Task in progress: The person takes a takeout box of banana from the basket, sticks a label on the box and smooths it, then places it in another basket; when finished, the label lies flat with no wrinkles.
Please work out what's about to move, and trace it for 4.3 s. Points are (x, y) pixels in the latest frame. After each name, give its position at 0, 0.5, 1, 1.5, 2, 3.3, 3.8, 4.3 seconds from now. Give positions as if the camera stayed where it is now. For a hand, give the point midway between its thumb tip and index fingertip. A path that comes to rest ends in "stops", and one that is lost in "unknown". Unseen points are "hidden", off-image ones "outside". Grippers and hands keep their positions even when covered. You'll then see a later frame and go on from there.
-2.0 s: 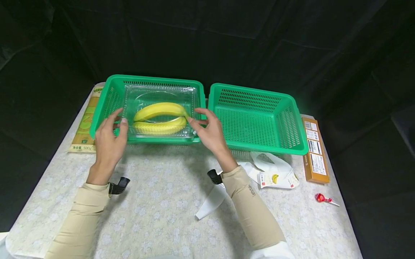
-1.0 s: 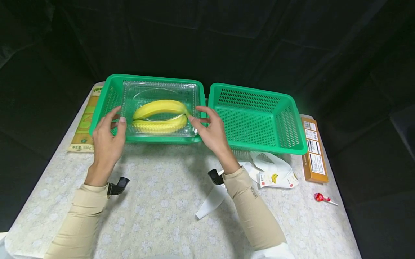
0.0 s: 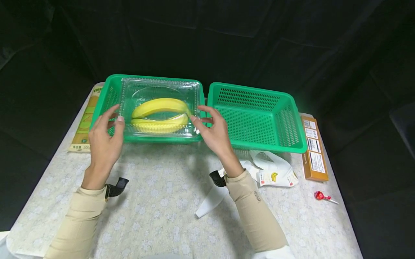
clear plastic box of bananas: (160, 108) (160, 112) (161, 114) (162, 117) (162, 118) (164, 139) (167, 143) (167, 151)
left hand: (132, 112) (131, 115) (132, 118) (133, 116) (130, 117) (132, 134) (132, 136) (136, 140)
right hand: (202, 113) (204, 118) (205, 117) (206, 116) (207, 117) (213, 133) (219, 134) (219, 141)

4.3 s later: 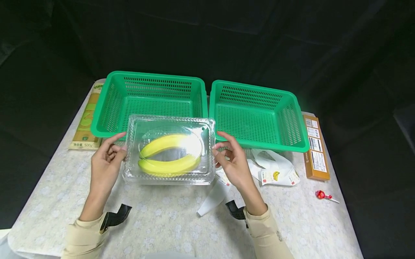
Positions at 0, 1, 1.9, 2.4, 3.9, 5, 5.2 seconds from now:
clear plastic box of bananas: (170, 150) (175, 163) (177, 170) (176, 174) (176, 167) stops
left hand: (138, 139) (144, 145) (151, 154) (152, 157) (153, 148) stops
right hand: (222, 140) (225, 151) (222, 159) (221, 163) (219, 155) (232, 167) (231, 167)

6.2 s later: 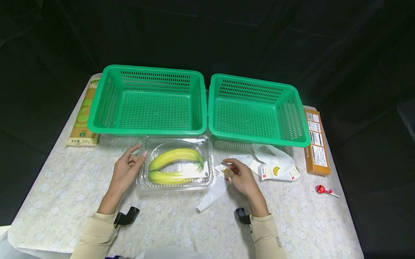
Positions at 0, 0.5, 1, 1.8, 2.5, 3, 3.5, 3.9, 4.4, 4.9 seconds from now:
white sticker label with banana picture: (223, 172) (223, 173) (223, 174) (223, 174) (234, 165) (219, 162) (204, 156) (190, 155) (180, 155) (179, 156)
left hand: (155, 147) (155, 147) (156, 147) (156, 147) (156, 146) (155, 146) (154, 145) (152, 145) (174, 154) (183, 163)
right hand: (231, 163) (230, 166) (229, 166) (230, 165) (238, 156) (225, 153) (212, 151) (197, 150) (187, 149) (184, 150)

